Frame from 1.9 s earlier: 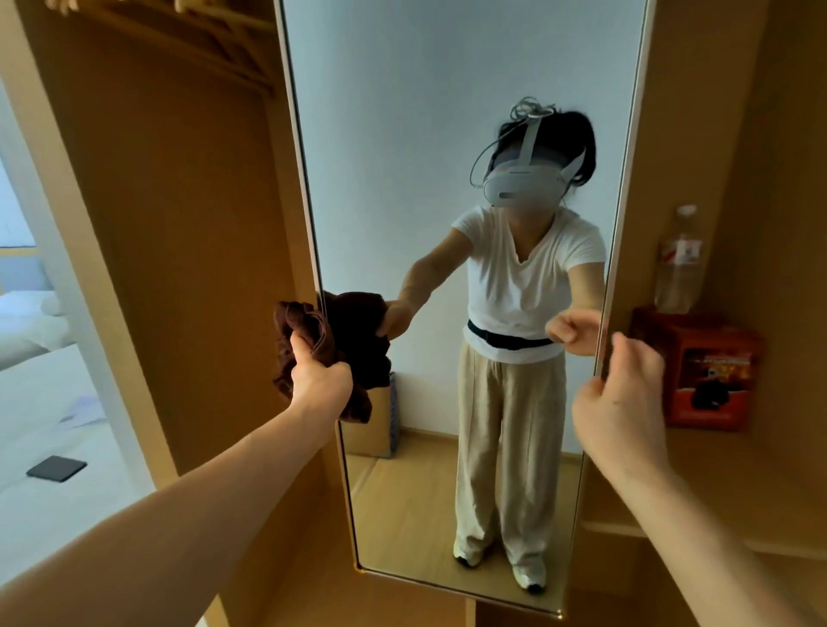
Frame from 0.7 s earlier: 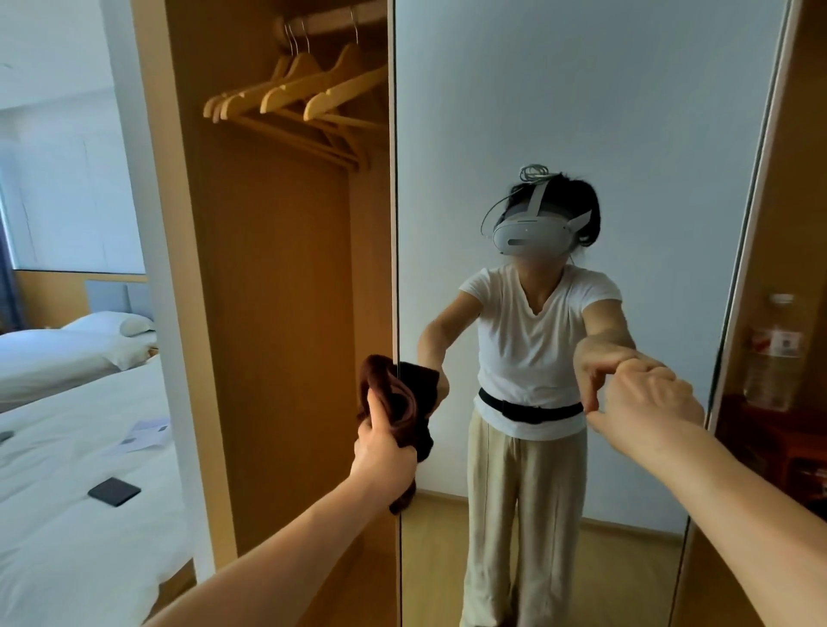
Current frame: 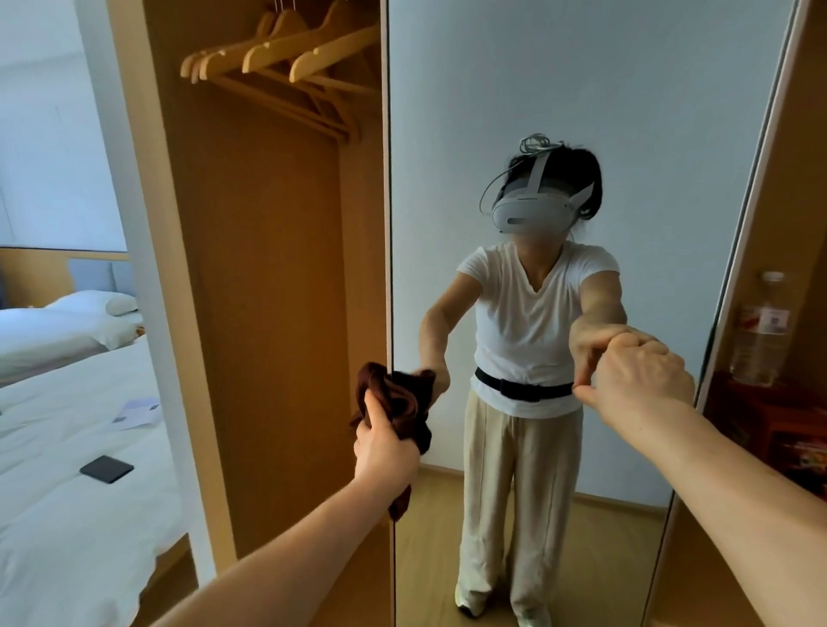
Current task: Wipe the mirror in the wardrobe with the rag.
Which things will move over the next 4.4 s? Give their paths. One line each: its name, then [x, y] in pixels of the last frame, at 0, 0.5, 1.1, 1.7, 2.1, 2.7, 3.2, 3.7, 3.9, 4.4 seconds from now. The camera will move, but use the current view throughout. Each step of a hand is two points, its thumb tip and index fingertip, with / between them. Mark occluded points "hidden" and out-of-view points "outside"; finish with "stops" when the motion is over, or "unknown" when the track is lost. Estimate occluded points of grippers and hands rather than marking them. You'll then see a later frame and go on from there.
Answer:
dark brown rag: [390, 420] [388, 386] [387, 211] [391, 181] [390, 160] [383, 111] [392, 79] outside [396, 52] outside
left hand: [405, 439]/[362, 380] [417, 429]/[368, 362] [407, 241]/[364, 176] [412, 202]/[358, 146] [405, 175]/[359, 118] [400, 132]/[365, 70] [412, 123]/[365, 37] outside [414, 96]/[365, 9] [416, 25]/outside
right hand: [571, 386]/[637, 344] [571, 386]/[644, 342] [569, 375]/[631, 340] [568, 374]/[627, 341] [577, 339]/[599, 318] [555, 197]/[658, 66] [563, 187]/[668, 63] [557, 189]/[665, 63] [562, 190]/[666, 66] [570, 186]/[665, 68]

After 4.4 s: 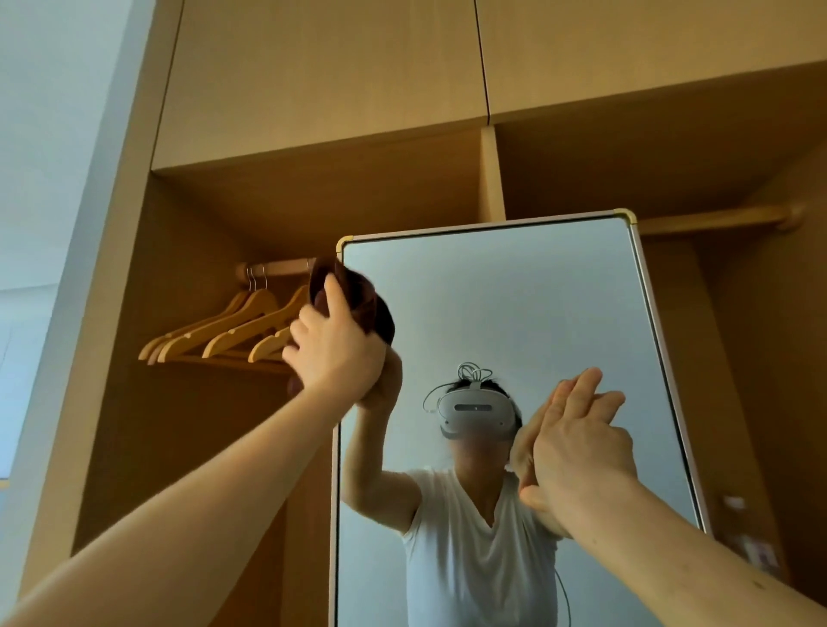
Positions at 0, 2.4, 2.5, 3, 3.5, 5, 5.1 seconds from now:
dark brown rag: [345, 300] [529, 258] [522, 289] [565, 421] outside outside outside
left hand: [365, 331]/[326, 274] [593, 296]/[610, 259] [583, 331]/[600, 298] [642, 492]/[657, 454] outside outside outside
right hand: [522, 469]/[576, 373] [526, 458]/[561, 371] [532, 462]/[563, 375] [697, 479]/[677, 465] [661, 572]/[641, 609] outside outside

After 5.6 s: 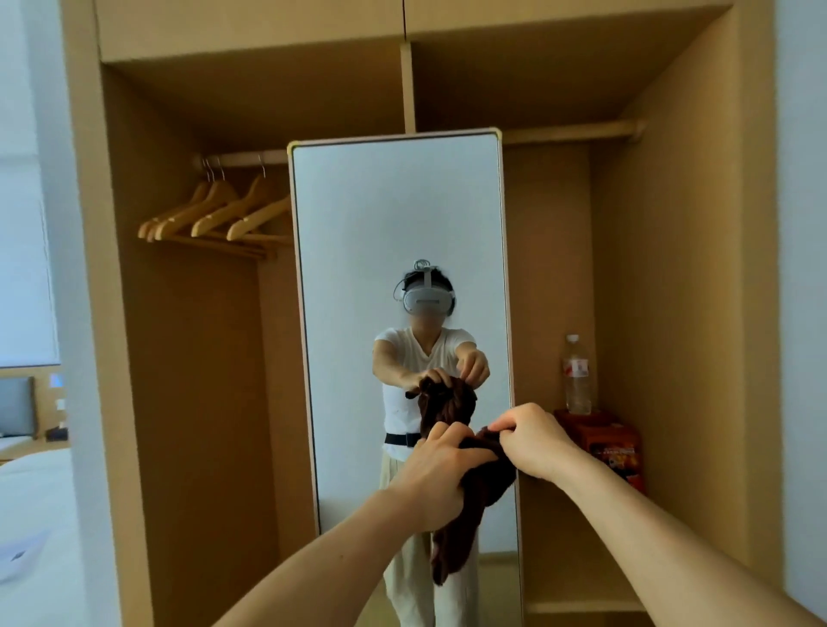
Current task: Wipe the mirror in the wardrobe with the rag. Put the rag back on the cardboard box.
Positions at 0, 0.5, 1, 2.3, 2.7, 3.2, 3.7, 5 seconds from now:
dark brown rag: [472, 489] [388, 504] [368, 471] hidden hidden hidden hidden hidden
left hand: [466, 475]/[501, 447] [368, 451]/[419, 391] [297, 419]/[352, 336] unknown
right hand: [505, 432]/[482, 425] [367, 460]/[398, 389] [278, 625]/[396, 362] outside unknown

